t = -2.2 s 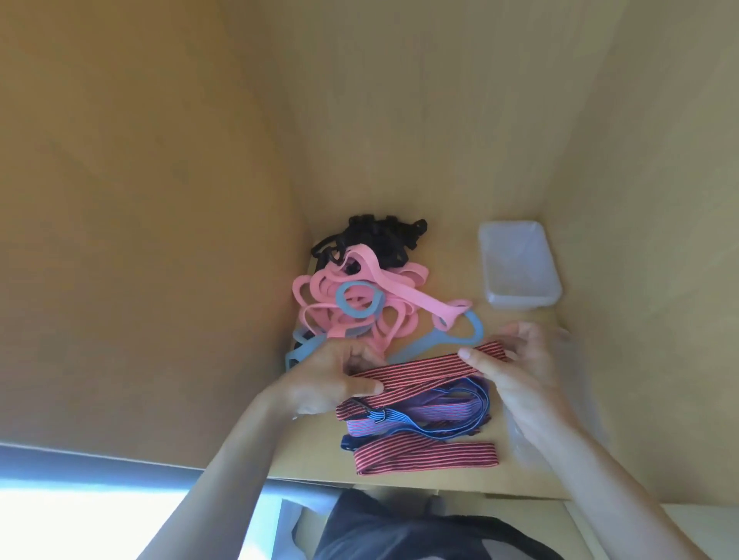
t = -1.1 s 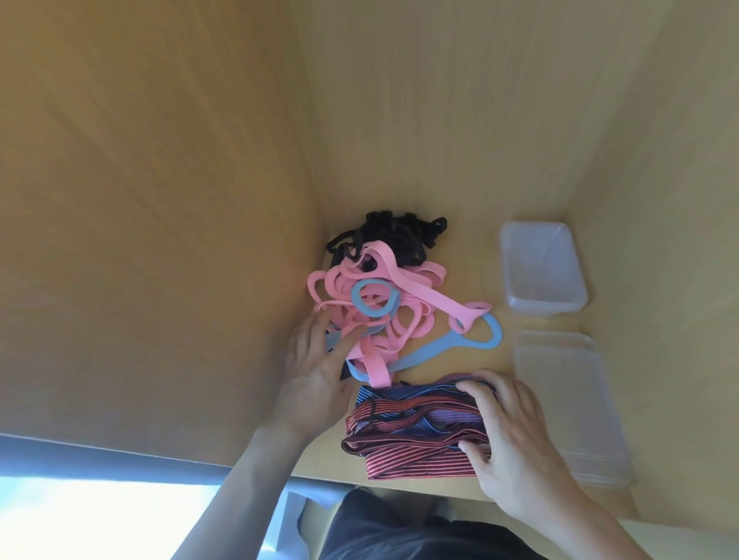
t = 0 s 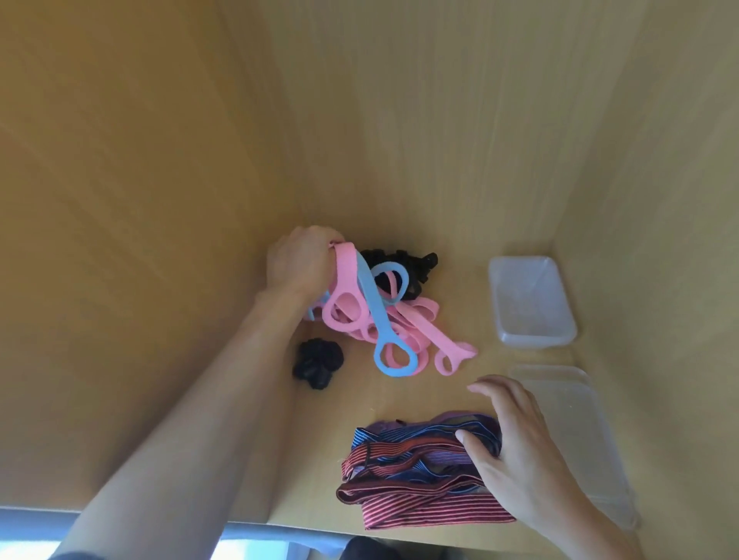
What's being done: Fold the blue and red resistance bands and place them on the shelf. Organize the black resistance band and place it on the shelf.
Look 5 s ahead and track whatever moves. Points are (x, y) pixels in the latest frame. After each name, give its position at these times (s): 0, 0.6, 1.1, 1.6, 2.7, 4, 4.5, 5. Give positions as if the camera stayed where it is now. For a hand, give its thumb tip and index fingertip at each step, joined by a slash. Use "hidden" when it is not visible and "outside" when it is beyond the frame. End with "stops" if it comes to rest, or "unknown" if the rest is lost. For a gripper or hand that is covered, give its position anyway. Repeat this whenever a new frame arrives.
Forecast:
red striped resistance band: (410, 469) (410, 469) (420, 480) (404, 454) stops
stack of blue, purple and red striped bands: (423, 471) (423, 471) (422, 478) (406, 452) (410, 460) stops
bunch of pink and light blue rubber bands: (375, 312) (372, 343) (362, 328) stops
black resistance band with hooks: (318, 363) (318, 363) (318, 363) (318, 363) (316, 357) (411, 372) (391, 394) (388, 405)
left hand: (320, 247)/(339, 241) (333, 341)/(335, 300) (408, 541)/(410, 424) (389, 486)/(393, 401) (319, 360)/(301, 339) (394, 359)/(389, 348) (411, 372)/(413, 346) (400, 384)/(418, 354)
right hand: (461, 435)/(465, 392) (440, 449)/(445, 405) (440, 539)/(436, 404) (422, 483)/(426, 403) (424, 409)/(430, 376) (422, 359)/(407, 340) (413, 375)/(407, 351) (418, 385)/(410, 368)

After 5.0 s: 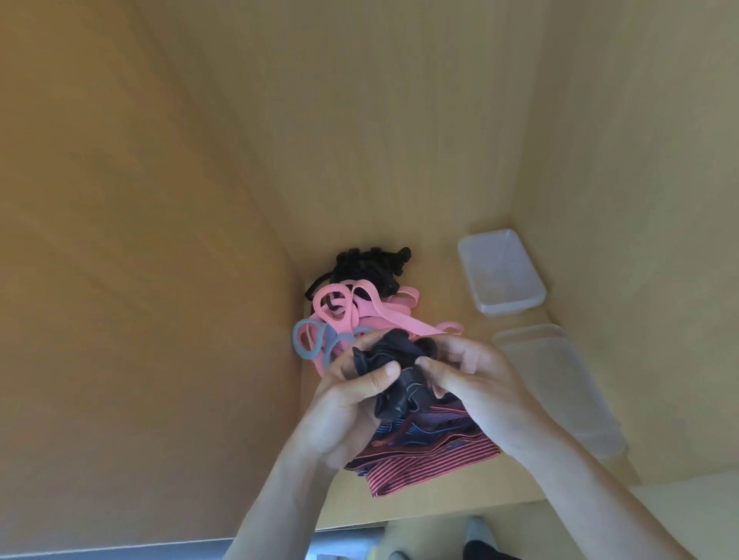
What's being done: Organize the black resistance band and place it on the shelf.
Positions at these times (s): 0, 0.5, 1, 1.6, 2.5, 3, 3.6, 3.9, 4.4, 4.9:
black resistance band with hooks: (397, 372) (375, 380) (390, 354) (388, 346) (389, 275) (361, 289) (429, 279) (479, 268) (453, 271) (477, 271)
left hand: (400, 366)/(411, 336) (388, 366)/(407, 344) (419, 355)/(412, 328) (403, 375)/(387, 327) (388, 351)/(372, 325) (358, 310)/(379, 304) (396, 303)/(379, 309) (425, 279)/(430, 301) (442, 292)/(457, 260) (394, 314)/(403, 297)
right hand: (416, 366)/(406, 351) (413, 370)/(419, 381) (417, 345)/(429, 352) (417, 367)/(447, 370) (462, 236)/(458, 247) (407, 308)/(401, 252) (465, 260)/(449, 276) (506, 244)/(488, 258) (426, 311)/(437, 269) (459, 301)/(459, 304)

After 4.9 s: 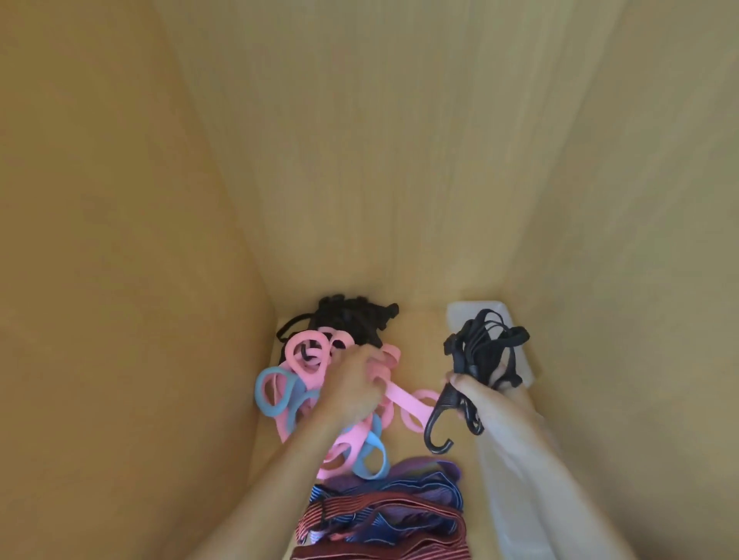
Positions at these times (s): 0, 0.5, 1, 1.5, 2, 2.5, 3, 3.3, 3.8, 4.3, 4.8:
bunch of pink and light blue rubber bands: (333, 397) (326, 389) (317, 390) (316, 393) (312, 390) (315, 381) (319, 366) (320, 359) (312, 340) (325, 376) (329, 385)
black resistance band with hooks: (477, 360) (440, 334) (406, 347) (423, 357) stops
black resistance band with hooks: (352, 315) (352, 315) (352, 315) (337, 316) (343, 315) (337, 290) (331, 241) (344, 189) (313, 108) (333, 140) (338, 167)
left hand: (375, 378)/(387, 360) (367, 400)/(376, 384) (316, 388)/(313, 366) (319, 394)/(310, 367) (322, 383)/(311, 371) (312, 387)/(305, 369) (295, 361)/(289, 329) (293, 354)/(289, 327) (288, 322)/(302, 305) (296, 305)/(296, 317) (328, 266)/(335, 263)
right hand: (449, 380)/(448, 384) (423, 354)/(432, 343) (391, 356)/(406, 354) (328, 326)/(343, 294) (357, 308)/(349, 310) (346, 258)/(339, 267) (345, 176)/(329, 184) (358, 116)/(344, 123) outside/(313, 5) (338, 53)/(328, 58) (348, 82)/(340, 89)

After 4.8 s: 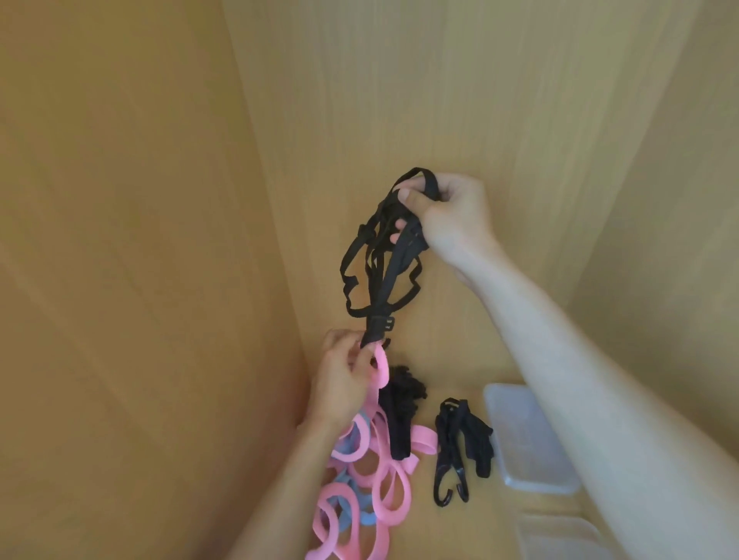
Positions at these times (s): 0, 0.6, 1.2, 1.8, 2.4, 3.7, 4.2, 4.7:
bunch of pink and light blue rubber bands: (366, 468) (357, 467) (357, 467) (357, 467) (358, 459) (365, 458) (353, 456) (355, 453)
black resistance band with hooks: (387, 254) (387, 311) (402, 343) (392, 347) (425, 302) (476, 332) (476, 409) (454, 425)
left hand: (371, 342)/(378, 340) (339, 370)/(344, 359) (340, 382)/(331, 374) (346, 390)/(356, 369) (379, 399)/(365, 371) (381, 410)/(395, 399) (323, 374)/(335, 382) (342, 407)/(304, 377)
right hand: (405, 194)/(397, 199) (412, 268)/(406, 272) (428, 301)/(421, 305) (407, 317)/(392, 315) (449, 252)/(432, 248) (492, 273)/(478, 271) (484, 347)/(469, 348) (452, 374)/(448, 378)

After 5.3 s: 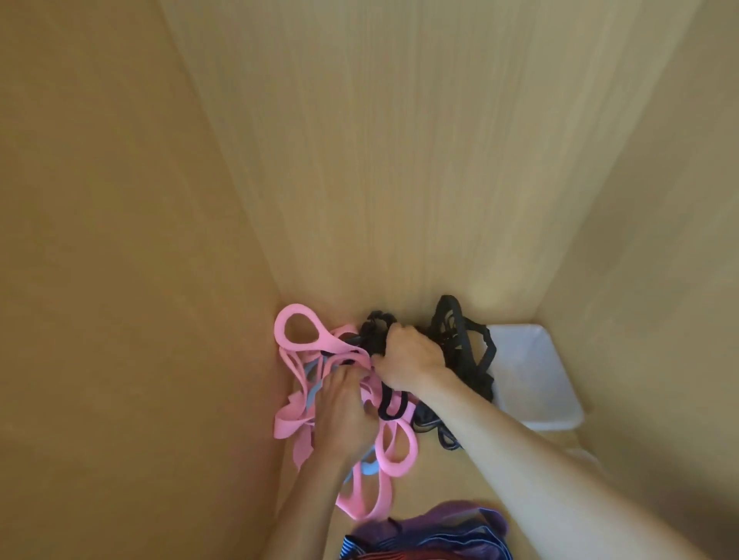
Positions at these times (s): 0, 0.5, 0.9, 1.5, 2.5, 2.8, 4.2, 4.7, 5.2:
bunch of pink and light blue rubber bands: (343, 410) (344, 410) (346, 410) (340, 413) (347, 412) (345, 408) (342, 387) (335, 381) (349, 385)
black resistance band with hooks: (460, 360) (460, 360) (460, 360) (460, 360) (447, 380) (446, 369) (452, 384) stops
black resistance band with hooks: (383, 352) (376, 335) (417, 279) (462, 318) (420, 351) (419, 349) (420, 357) stops
left hand: (363, 404)/(370, 377) (365, 406)/(371, 390) (360, 394)/(365, 377) (396, 333)/(427, 334) (395, 433)/(385, 383) (401, 422)/(402, 371) (359, 377)/(345, 327) (345, 394)/(334, 340) (369, 400)/(366, 374)
right hand: (374, 354)/(391, 341) (389, 343)/(389, 344) (418, 265)/(422, 269) (453, 280)/(461, 286) (441, 374)/(456, 327) (433, 408)/(435, 370) (349, 467)/(348, 406) unknown

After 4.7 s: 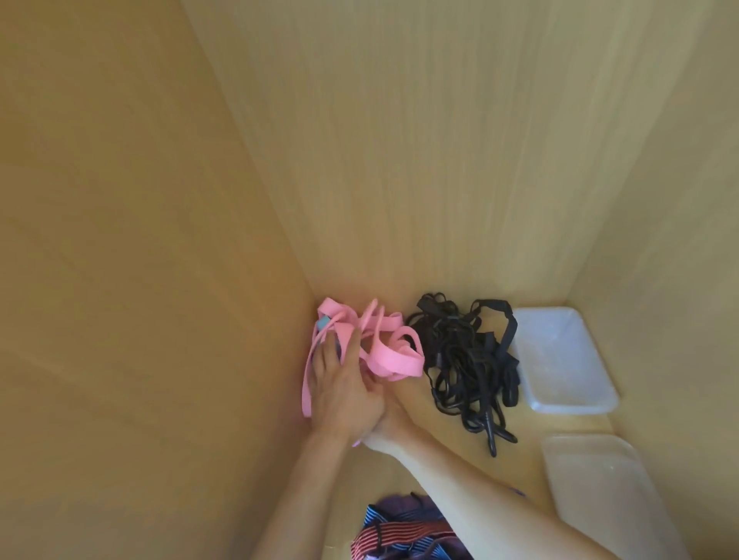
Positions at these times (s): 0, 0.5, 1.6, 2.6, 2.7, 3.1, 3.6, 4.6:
bunch of pink and light blue rubber bands: (356, 360) (371, 366) (346, 363) (359, 372) (361, 371) (361, 375) (345, 363) (351, 361)
left hand: (367, 375)/(356, 322) (392, 382)/(390, 357) (393, 353)/(406, 347) (382, 390)/(398, 339) (379, 385)/(412, 355) (431, 429)/(427, 377) (388, 376)/(382, 354) (409, 385)/(389, 338)

